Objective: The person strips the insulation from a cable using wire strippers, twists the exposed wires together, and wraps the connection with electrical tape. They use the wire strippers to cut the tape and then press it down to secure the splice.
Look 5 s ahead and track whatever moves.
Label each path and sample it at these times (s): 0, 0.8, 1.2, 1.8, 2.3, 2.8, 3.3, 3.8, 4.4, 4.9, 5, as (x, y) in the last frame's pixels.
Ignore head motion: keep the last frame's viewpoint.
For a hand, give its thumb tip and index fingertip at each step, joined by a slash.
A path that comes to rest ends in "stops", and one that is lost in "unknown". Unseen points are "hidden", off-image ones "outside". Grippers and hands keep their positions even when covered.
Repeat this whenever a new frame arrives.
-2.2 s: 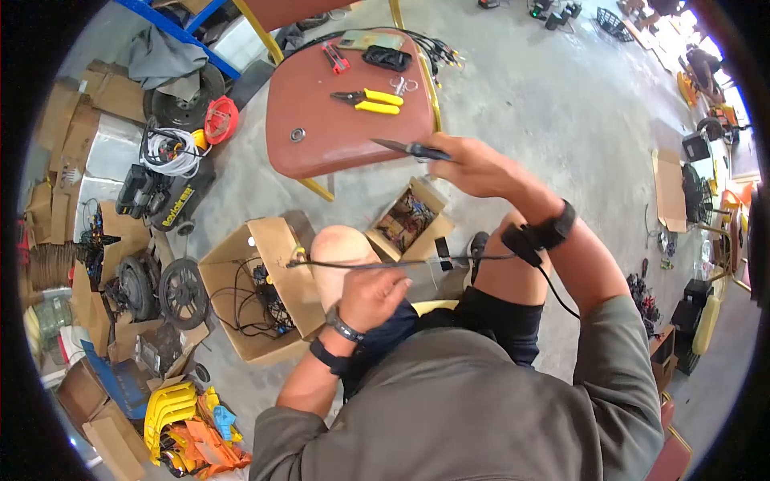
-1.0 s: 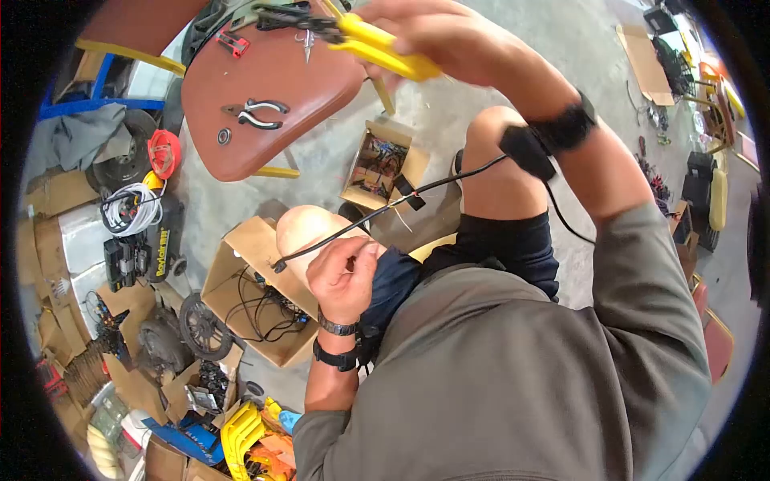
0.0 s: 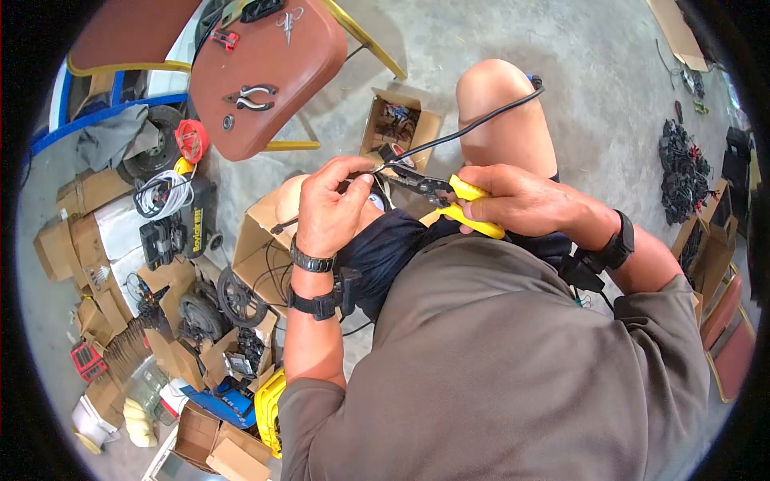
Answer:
yellow-handled wire strippers: (448, 196) (440, 199) (435, 198) (435, 197) (437, 197) (432, 188) (431, 199) stops
left hand: (369, 178)/(370, 166) (369, 168)/(375, 157) (368, 165)/(373, 156) (368, 167)/(372, 156) (369, 169)/(372, 155) (363, 167)/(368, 151) (362, 164)/(367, 148) (360, 168)/(369, 150) (363, 170)/(370, 150) (359, 172)/(367, 148) (357, 170)/(364, 143)
right hand: (464, 212)/(451, 209) (458, 213)/(451, 213) (449, 211)/(444, 212) (453, 209)/(443, 209) (451, 207)/(443, 211) (450, 202)/(456, 194) (447, 212)/(450, 205) stops

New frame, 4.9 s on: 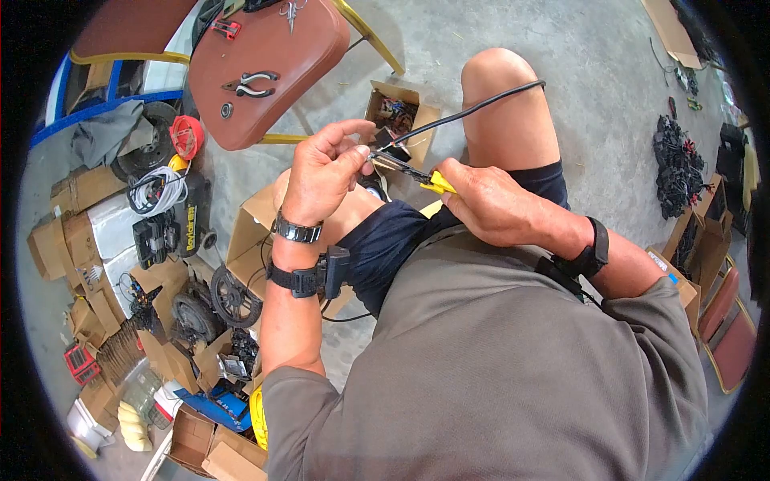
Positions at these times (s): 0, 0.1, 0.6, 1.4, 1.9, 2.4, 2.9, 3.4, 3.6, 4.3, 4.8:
yellow-handled wire strippers: (431, 182) (431, 180) (430, 181) (430, 182) (431, 180) (431, 178) (432, 180) (432, 182) (434, 184) (440, 182) (441, 127)
left hand: (364, 151)/(373, 128) (363, 149)/(369, 123) (363, 150)/(366, 122) (367, 159)/(371, 147) (363, 157)/(365, 148) (365, 162)/(365, 152) (371, 169)/(367, 155) (363, 168)/(366, 159) (362, 166)/(366, 158) (357, 160)/(360, 148) (370, 163)/(369, 152)
right hand: (453, 198)/(454, 184) (453, 197)/(452, 184) (451, 197)/(447, 182) (452, 199)/(447, 183) (449, 198)/(451, 183) (450, 194)/(453, 181) (452, 194)/(452, 181) (455, 198)/(445, 178) (454, 201)/(443, 181) (453, 196)/(452, 183) (462, 123)/(456, 126)

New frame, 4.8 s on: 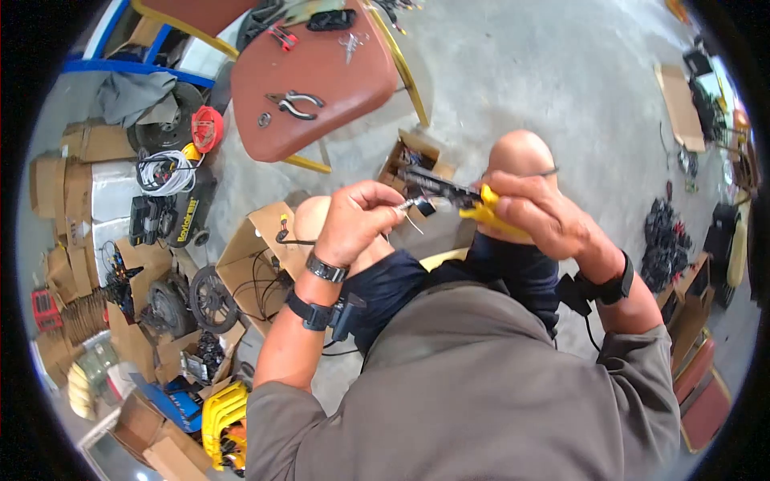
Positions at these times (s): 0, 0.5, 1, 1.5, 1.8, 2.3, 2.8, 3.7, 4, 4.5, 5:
yellow-handled wire strippers: (474, 200) (334, 78) (343, 78) stops
black cable with connector: (405, 206) (397, 196) (393, 199) (402, 200) (396, 197) (399, 196) (410, 210) (417, 222) (419, 224) (415, 232) (407, 236)
roll of black electrical tape: (421, 202) (408, 187) (403, 192) (411, 212) (409, 208) (412, 215) (421, 238) (422, 254) (420, 255) (430, 247) (413, 209)
left hand: (400, 214)/(401, 203) (390, 200)/(392, 176) (382, 203)/(384, 174) (388, 199)/(393, 183) (383, 192)/(387, 177) (387, 193)/(389, 183) (398, 213)/(405, 203) (404, 227)/(407, 221) (403, 230)/(409, 224) (403, 242)/(409, 238) (398, 239)/(402, 236)
right hand: (493, 201)/(485, 201) (348, 83)/(340, 69) (453, 208)/(448, 196) (413, 212)/(395, 182) (409, 213)/(392, 203) (413, 230)/(399, 211) (429, 254)/(423, 224) (424, 267)/(431, 242) (422, 268)/(431, 246) (428, 264)/(429, 224) (416, 240)/(420, 215)

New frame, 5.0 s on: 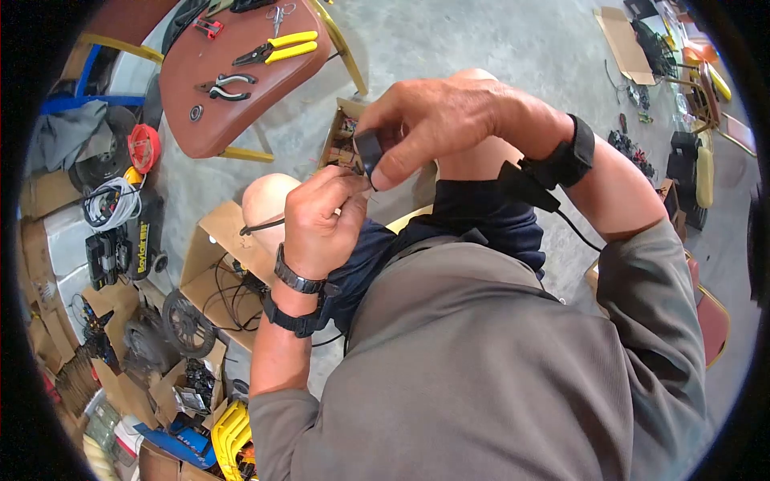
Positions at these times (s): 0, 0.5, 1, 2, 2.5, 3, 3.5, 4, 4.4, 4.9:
black cable with connector: (368, 189) (377, 177) (368, 179) (379, 185) (379, 184) (374, 167) (358, 137) (362, 138) stops
roll of black electrical tape: (371, 154) (369, 141) (379, 140) (373, 149) (367, 164) (383, 184) (374, 133) (370, 129) (364, 154) (366, 174)
left hand: (359, 194)/(363, 189) (362, 192)/(367, 187) (354, 181)/(361, 180) (360, 199)/(370, 193) (360, 198)/(370, 189) (361, 177)/(365, 170) (350, 146)/(351, 135) (352, 145)/(356, 134) stops
right hand: (382, 184)/(378, 162) (361, 144)/(381, 154) (383, 159)/(389, 159) (363, 139)/(388, 159) (348, 148)/(390, 182) (361, 167)/(389, 176) (402, 104)/(390, 106) (384, 146)/(356, 103) (369, 150)/(348, 134) (370, 156)/(350, 165)

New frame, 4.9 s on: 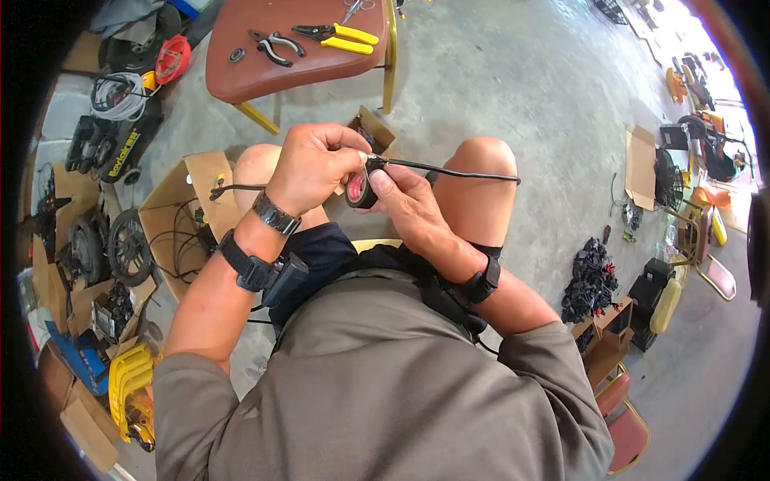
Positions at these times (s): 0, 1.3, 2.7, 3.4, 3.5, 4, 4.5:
black cable with connector: (372, 160) (378, 187) (379, 203) (368, 203) (369, 204) (367, 195) (373, 190)
roll of black electrical tape: (362, 189) (378, 222) (373, 236) (379, 206) (375, 199) (392, 175) (386, 162)
left hand: (362, 156)/(369, 153) (368, 191)/(372, 182) (366, 200)/(367, 195) (360, 206)/(360, 197) (360, 206)/(362, 199) (358, 196)/(363, 196) (364, 193)/(366, 191)
right hand: (374, 174)/(351, 174) (376, 240)/(383, 205) (371, 270)/(382, 259) (373, 203)/(388, 217) (374, 186)/(395, 208) (411, 168)/(378, 154) (399, 158)/(378, 138)

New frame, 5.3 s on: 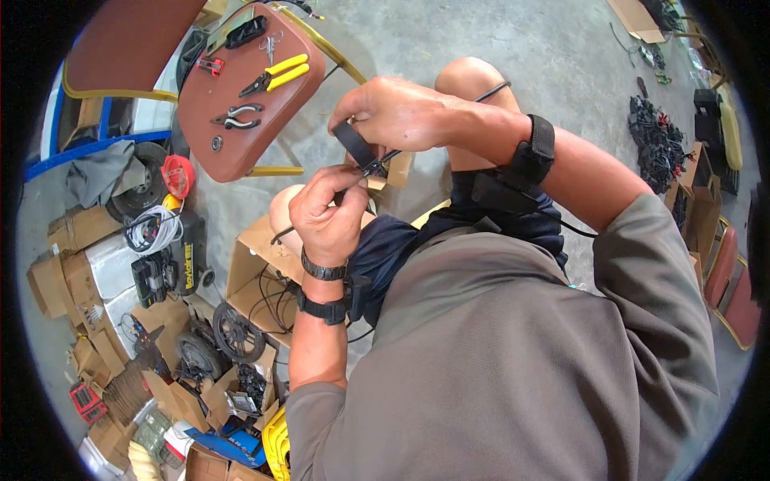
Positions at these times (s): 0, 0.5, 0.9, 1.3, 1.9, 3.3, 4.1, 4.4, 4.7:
roll of black electrical tape: (355, 144) (356, 147) (365, 161) (365, 159) (378, 166) (410, 194) (400, 190) stops
left hand: (362, 181)/(361, 179) (364, 183)/(363, 178) (362, 182)/(358, 176) (355, 173)/(350, 165) (367, 171)/(369, 158) (367, 176)/(372, 157) (353, 174)/(358, 151) stops
right hand: (359, 133)/(339, 131) (362, 137)/(345, 138) (372, 148)/(353, 156) (368, 118)/(363, 119) (379, 173)/(355, 146) (400, 210)/(391, 202) (387, 174)/(376, 181) (378, 173)/(370, 178) (376, 174)/(368, 178)

